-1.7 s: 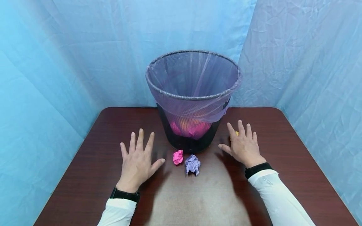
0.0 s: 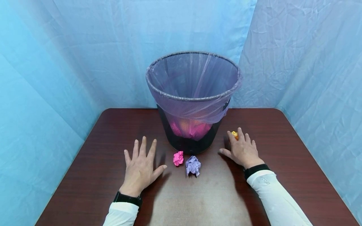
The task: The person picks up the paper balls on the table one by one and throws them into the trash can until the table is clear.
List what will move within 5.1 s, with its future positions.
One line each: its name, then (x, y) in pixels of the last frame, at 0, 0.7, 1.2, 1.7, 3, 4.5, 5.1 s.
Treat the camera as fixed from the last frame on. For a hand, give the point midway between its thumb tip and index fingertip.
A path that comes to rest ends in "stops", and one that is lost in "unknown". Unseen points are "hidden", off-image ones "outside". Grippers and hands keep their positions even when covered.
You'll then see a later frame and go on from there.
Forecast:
yellow crumpled paper ball: (235, 135) (235, 135) (234, 135) (234, 136) (231, 135) (236, 114) (241, 103)
right hand: (226, 141) (227, 141) (229, 141) (231, 141) (232, 136) (237, 114) (242, 103)

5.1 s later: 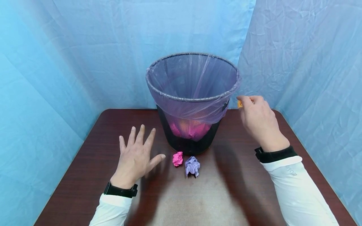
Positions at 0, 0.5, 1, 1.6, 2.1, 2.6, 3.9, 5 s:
yellow crumpled paper ball: (240, 104) (247, 94) (251, 85) (251, 75) (245, 69) (234, 72) (231, 73) hidden
right hand: (241, 104) (247, 92) (251, 84) (251, 74) (244, 68) (234, 71) stops

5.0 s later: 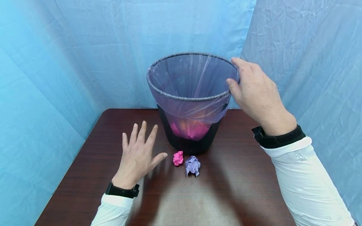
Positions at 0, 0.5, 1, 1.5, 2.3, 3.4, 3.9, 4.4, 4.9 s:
right hand: (231, 71) (236, 72) (243, 78) (241, 90) (235, 104) (226, 120) (224, 125) (222, 130) unknown

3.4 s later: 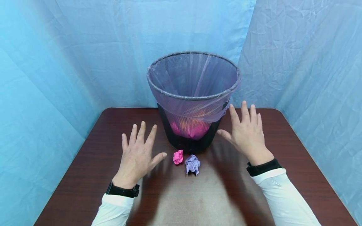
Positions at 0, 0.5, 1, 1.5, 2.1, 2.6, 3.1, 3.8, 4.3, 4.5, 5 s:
right hand: (226, 119) (224, 124) (222, 129) unknown

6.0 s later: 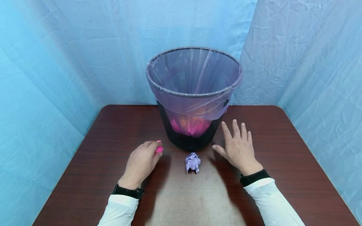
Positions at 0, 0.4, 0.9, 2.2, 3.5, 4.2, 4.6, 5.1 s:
pink crumpled paper ball: (159, 149) (155, 143) (147, 131) (135, 96) (154, 75) (164, 75) (166, 78) hidden
left hand: (163, 148) (159, 144) (152, 132) (141, 98) (159, 76) (171, 80) (174, 83) (174, 84)

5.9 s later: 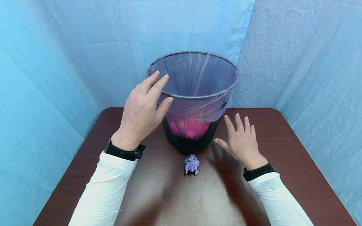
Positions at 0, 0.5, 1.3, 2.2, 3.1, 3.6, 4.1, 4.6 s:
left hand: (171, 88) (164, 92) (164, 99) (157, 109) (158, 128) (161, 135) unknown

